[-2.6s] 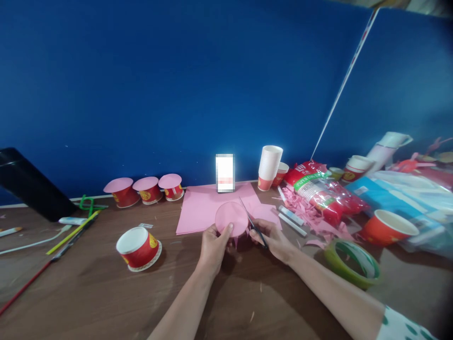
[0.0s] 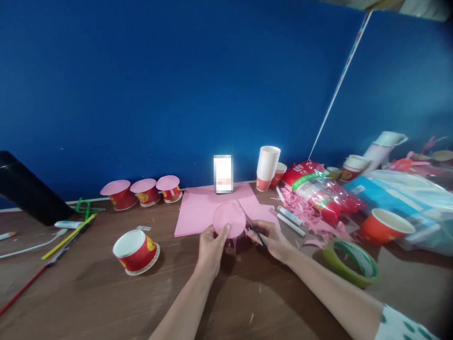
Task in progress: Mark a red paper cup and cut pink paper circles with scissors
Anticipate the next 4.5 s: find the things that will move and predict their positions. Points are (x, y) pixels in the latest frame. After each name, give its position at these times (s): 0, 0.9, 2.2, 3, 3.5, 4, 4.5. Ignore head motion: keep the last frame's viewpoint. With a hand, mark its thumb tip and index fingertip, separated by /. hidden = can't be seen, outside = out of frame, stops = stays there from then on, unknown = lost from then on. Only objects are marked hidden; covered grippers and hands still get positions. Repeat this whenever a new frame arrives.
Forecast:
pink paper circle: (229, 220) (228, 219) (226, 218) (225, 217) (224, 216) (220, 216) (212, 241)
left hand: (230, 224)/(229, 229) (227, 223)/(226, 228) (224, 223)/(224, 226) (226, 221)/(223, 218) (224, 221)/(225, 221) (220, 220)/(218, 220) (213, 248)/(211, 250)
right hand: (248, 233)/(245, 231) (247, 233)/(243, 229) (248, 229)/(245, 224) (249, 230)/(259, 233) (249, 227)/(258, 230) (251, 224)/(258, 230) (253, 227)/(252, 223)

